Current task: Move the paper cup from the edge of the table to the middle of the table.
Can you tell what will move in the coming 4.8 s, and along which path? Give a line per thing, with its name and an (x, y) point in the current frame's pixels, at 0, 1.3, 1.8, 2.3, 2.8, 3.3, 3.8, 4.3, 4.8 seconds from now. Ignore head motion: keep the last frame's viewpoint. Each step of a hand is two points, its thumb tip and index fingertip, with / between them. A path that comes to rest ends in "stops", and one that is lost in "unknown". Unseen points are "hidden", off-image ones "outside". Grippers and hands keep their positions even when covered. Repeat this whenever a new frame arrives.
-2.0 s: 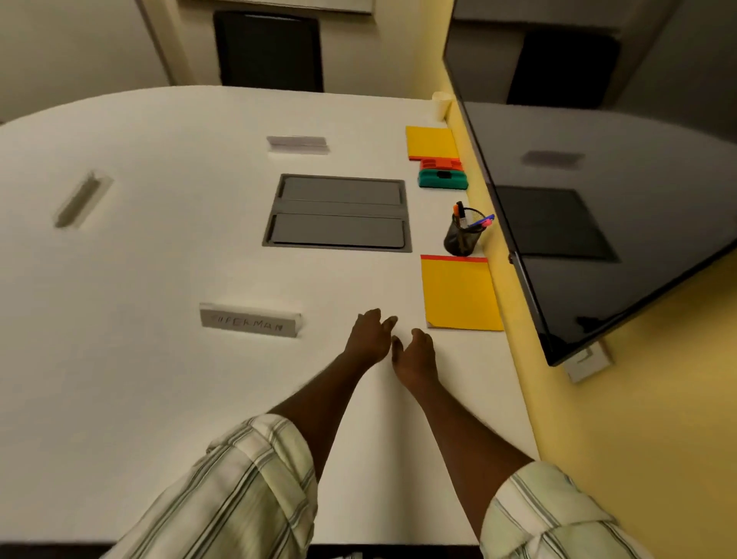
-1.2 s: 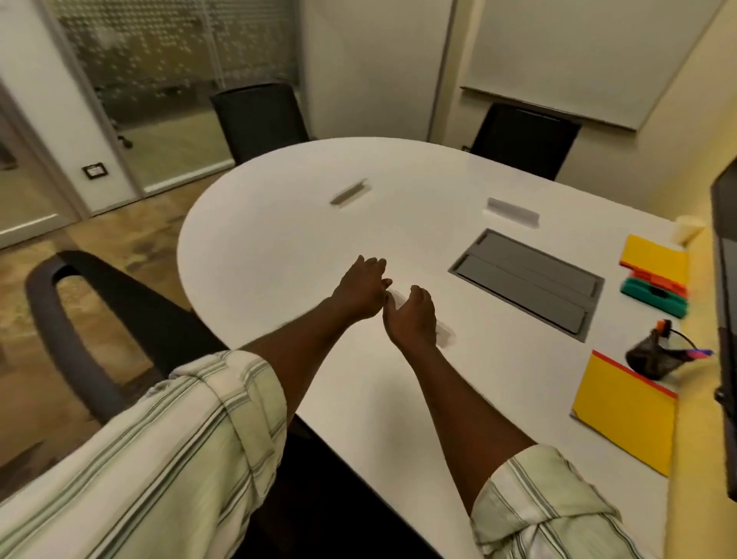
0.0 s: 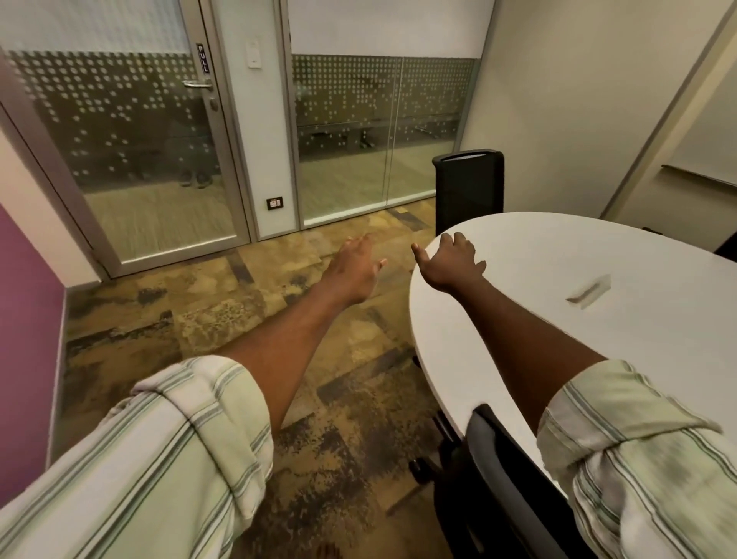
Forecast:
left hand: (382, 258)/(369, 232) (344, 167)/(342, 163) (367, 148)/(364, 145) (406, 137)/(406, 136) (454, 137)/(456, 137) (509, 138)/(514, 136) (557, 147)/(566, 149) (615, 157)/(623, 159) (686, 172)/(696, 173)
right hand: (416, 244)/(445, 236) (348, 177)/(364, 179) (371, 150)/(385, 150) (410, 141)/(423, 144) (462, 144)/(473, 149) (512, 149)/(524, 155) (558, 155)/(568, 161) (618, 166)/(631, 173) (683, 180)/(697, 187)

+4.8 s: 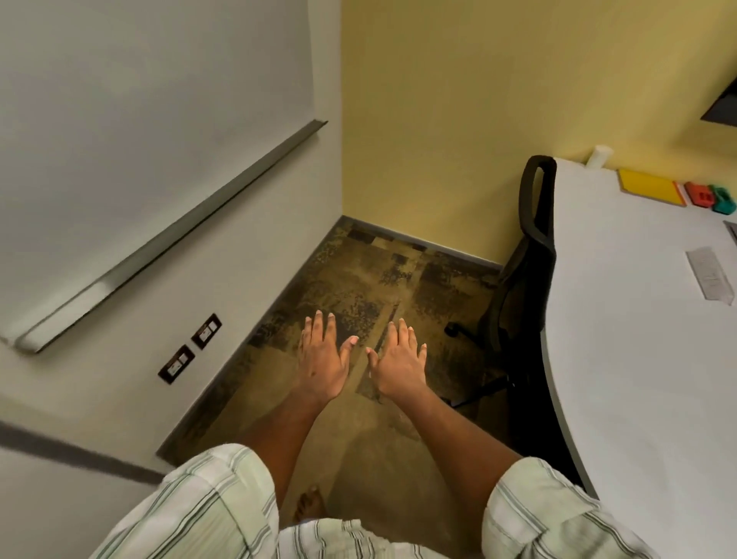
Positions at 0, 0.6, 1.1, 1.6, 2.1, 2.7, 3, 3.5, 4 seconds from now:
left hand: (350, 336)/(327, 312) (357, 214)/(344, 201) (400, 162)/(392, 154) (443, 127)/(441, 120) (486, 122)/(486, 116) (542, 126)/(541, 126) (573, 121)/(573, 121) (581, 138)/(587, 133) (584, 150)/(587, 144)
right hand: (369, 345)/(394, 321) (367, 219)/(388, 211) (404, 166)/(422, 163) (445, 133)/(465, 135) (490, 129)/(510, 132) (545, 137)/(565, 142) (577, 136)/(600, 140) (585, 144)/(615, 145) (587, 148)/(620, 147)

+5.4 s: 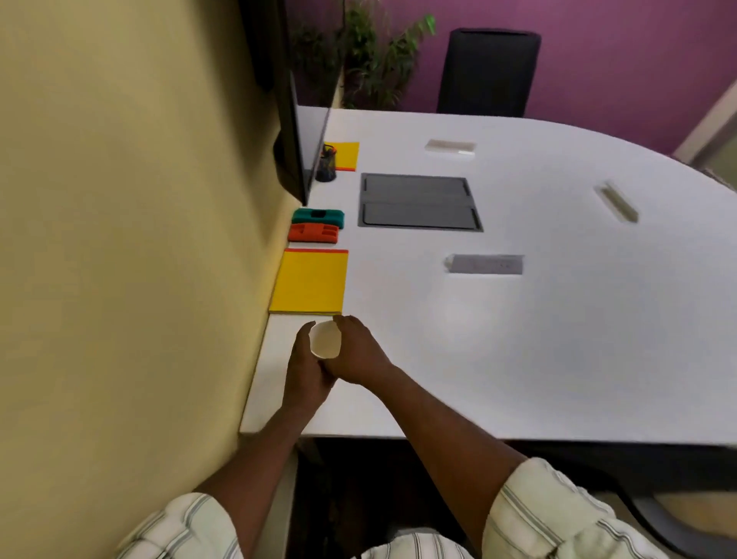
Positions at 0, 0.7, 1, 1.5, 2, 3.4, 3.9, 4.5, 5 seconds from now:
white paper cup: (325, 340) (466, 395) (652, 464) outside outside outside outside outside (617, 216)
white paper cup: hidden hidden hidden hidden hidden hidden hidden (726, 264) (624, 263)
white paper cup: hidden hidden hidden hidden hidden hidden hidden (705, 273) (609, 273)
left hand: (334, 354)/(326, 325) (498, 427)/(472, 378) outside/(659, 438) outside outside outside outside outside/(711, 251) (642, 265)/(611, 261)
right hand: (316, 360)/(334, 317) (470, 426)/(505, 365) (647, 507)/(691, 420) outside outside outside outside outside (635, 222)/(622, 200)

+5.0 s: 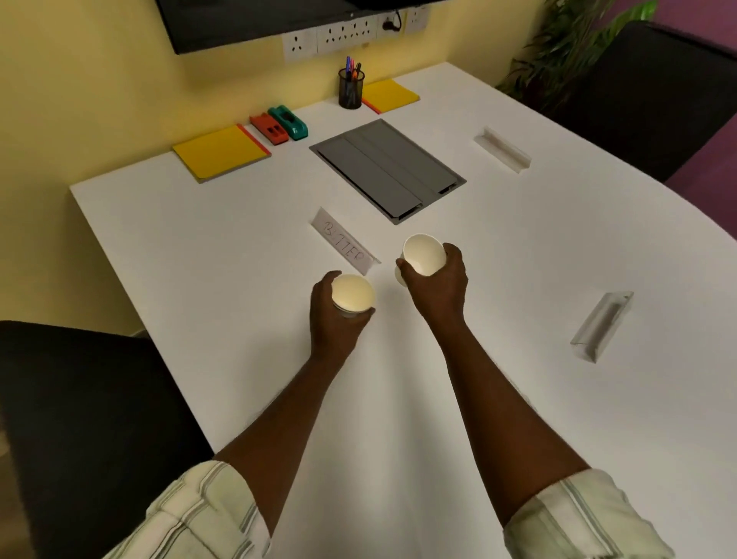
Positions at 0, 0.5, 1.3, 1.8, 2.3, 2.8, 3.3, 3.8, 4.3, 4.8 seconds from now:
white paper cup: (423, 257) (391, 269) (385, 275) stops
white paper cup: (352, 294) (336, 304) (356, 306) (435, 370) (619, 528) outside hidden outside hidden outside
white paper cup: (352, 301) (336, 310) (354, 312) (433, 376) (608, 530) outside outside outside hidden outside
left hand: (376, 316)/(338, 277) (359, 323)/(323, 289) (380, 329)/(346, 291) (455, 401)/(435, 344) outside/(626, 511) outside unknown
right hand: (400, 261)/(442, 244) (372, 274)/(403, 262) (381, 295)/(429, 273) (474, 365)/(462, 367) outside/(651, 515) outside unknown

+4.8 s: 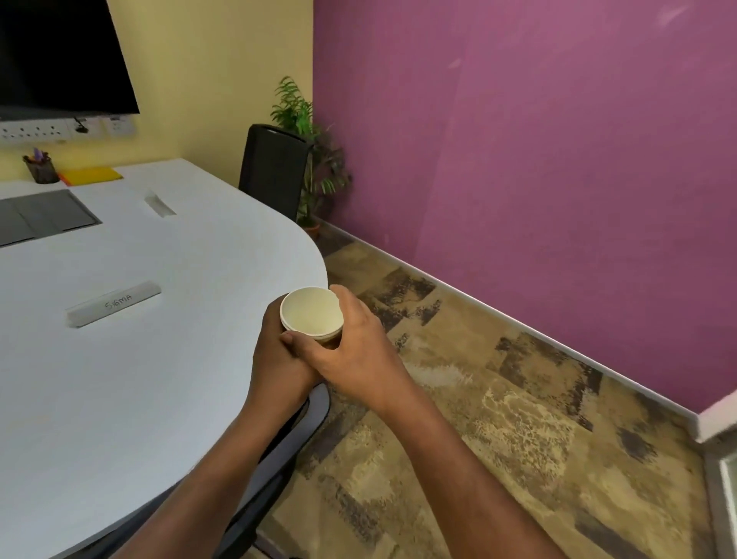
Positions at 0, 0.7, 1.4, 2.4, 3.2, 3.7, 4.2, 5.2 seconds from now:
white paper cup: (312, 313) (313, 251) (298, 228) (198, 229) (173, 270) stops
white paper cup: (313, 322) (321, 251) (310, 222) (206, 247) (193, 259) (194, 257) (201, 238) (290, 201)
left hand: (337, 329)/(315, 296) (339, 255)/(315, 235) (324, 230)/(300, 213) (223, 244)/(192, 245) (208, 256)/(180, 258) (209, 255)/(182, 255) (217, 238)/(192, 233) (304, 202)/(282, 197)
right hand: (281, 333)/(323, 289) (321, 249)/(324, 224) (313, 226)/(300, 211) (200, 227)/(201, 217) (179, 267)/(176, 256) (178, 275)/(171, 258) (211, 257)/(204, 247) (297, 214)/(285, 195)

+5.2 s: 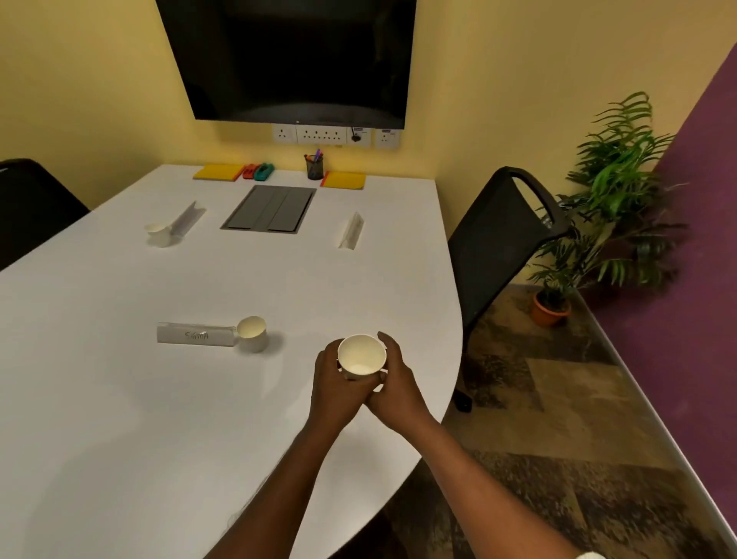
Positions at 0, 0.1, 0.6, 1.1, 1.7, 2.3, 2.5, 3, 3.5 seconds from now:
white paper cup: (362, 357) (380, 354) (548, 304) (560, 212) (553, 148) (518, 122) (492, 119) (424, 126) (376, 175)
left hand: (382, 376)/(354, 343) (411, 375)/(382, 339) (533, 288)/(532, 290) (544, 188)/(539, 194) (544, 131)/(553, 135) (510, 112)/(523, 113) (484, 108)/(494, 109) (431, 124)/(427, 130) (396, 174)/(393, 180)
right hand: (352, 392)/(373, 337) (378, 387)/(402, 329) (534, 324)/(551, 275) (554, 225)/(568, 183) (552, 160)/(550, 127) (524, 132)/(511, 105) (496, 127)/(484, 105) (427, 133)/(419, 119) (380, 181)/(373, 171)

